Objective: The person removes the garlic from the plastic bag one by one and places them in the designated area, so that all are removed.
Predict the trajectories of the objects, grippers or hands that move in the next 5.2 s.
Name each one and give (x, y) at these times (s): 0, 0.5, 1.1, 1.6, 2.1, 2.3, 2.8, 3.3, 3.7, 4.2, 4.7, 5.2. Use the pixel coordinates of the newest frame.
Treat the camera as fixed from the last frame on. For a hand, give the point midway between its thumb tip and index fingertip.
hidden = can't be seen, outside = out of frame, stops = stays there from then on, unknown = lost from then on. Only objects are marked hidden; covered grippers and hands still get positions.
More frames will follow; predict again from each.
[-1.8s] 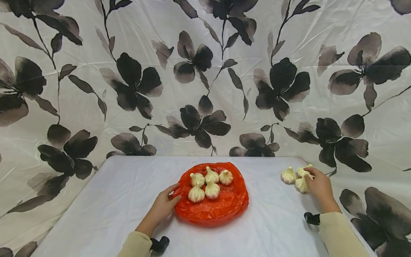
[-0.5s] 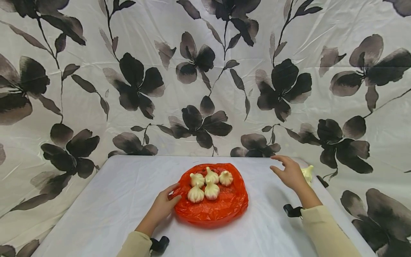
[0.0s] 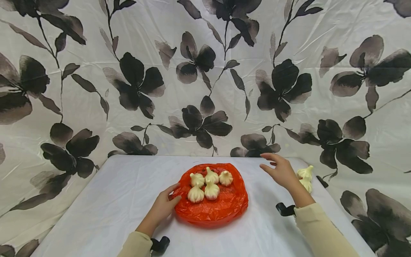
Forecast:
white garlic bulb: (211, 191) (211, 191) (211, 191) (211, 191) (211, 191) (211, 191) (211, 191) (211, 191) (211, 192) (211, 192) (214, 187) (220, 181)
right hand: (254, 160) (241, 159) (231, 162) (221, 166) (213, 171) (211, 174) (207, 178) (203, 182) (202, 183) (202, 184) (206, 178) (212, 174)

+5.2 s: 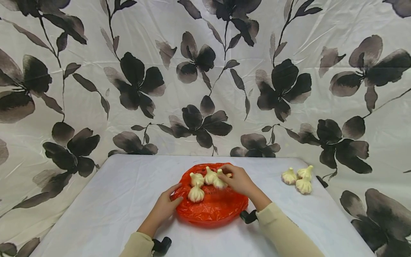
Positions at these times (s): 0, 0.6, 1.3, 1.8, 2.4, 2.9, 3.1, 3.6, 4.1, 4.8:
white garlic bulb: (220, 181) (233, 175) (251, 170) (266, 167) (284, 165) (296, 164) (300, 165) (310, 166) (316, 171) (320, 180)
right hand: (212, 174) (225, 167) (244, 161) (259, 158) (278, 155) (292, 154) (295, 155) (305, 157) (313, 163) (317, 172)

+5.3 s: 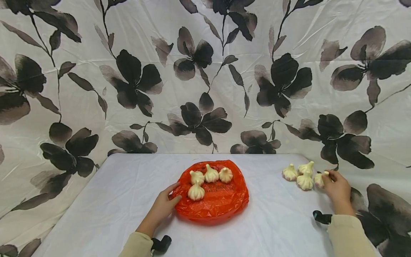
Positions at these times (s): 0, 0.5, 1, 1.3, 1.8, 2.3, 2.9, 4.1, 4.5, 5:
right hand: (318, 173) (318, 175) (318, 175) (319, 175) (316, 168) (309, 162) (294, 155) (263, 151) (252, 152) (239, 155)

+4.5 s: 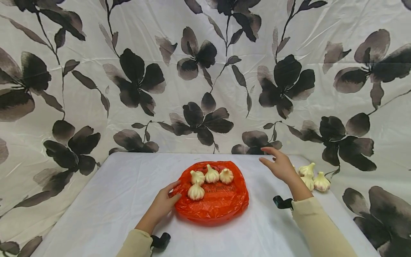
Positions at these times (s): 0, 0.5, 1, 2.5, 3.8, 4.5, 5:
right hand: (253, 153) (241, 155) (229, 160) (215, 169) (218, 171) (217, 168) (218, 165)

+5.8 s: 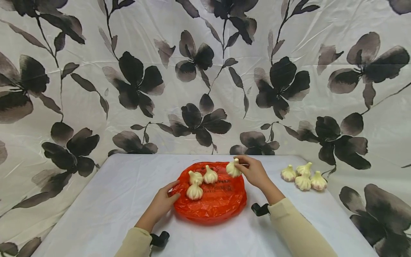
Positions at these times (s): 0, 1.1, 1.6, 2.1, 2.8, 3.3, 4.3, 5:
white garlic bulb: (234, 168) (255, 167) (266, 169) (273, 170) (282, 174) (285, 177) (288, 178) (288, 179)
right hand: (228, 161) (250, 159) (260, 159) (267, 160) (276, 165) (278, 169) (281, 169) (282, 170)

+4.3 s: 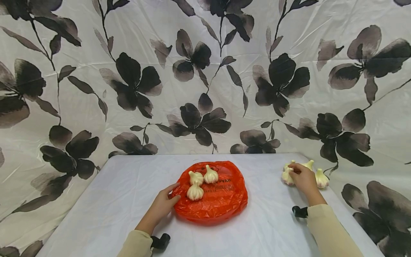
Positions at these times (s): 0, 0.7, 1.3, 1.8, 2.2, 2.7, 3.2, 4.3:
right hand: (282, 168) (283, 168) (280, 165) (271, 160) (263, 157) (254, 153) (243, 150) (220, 154)

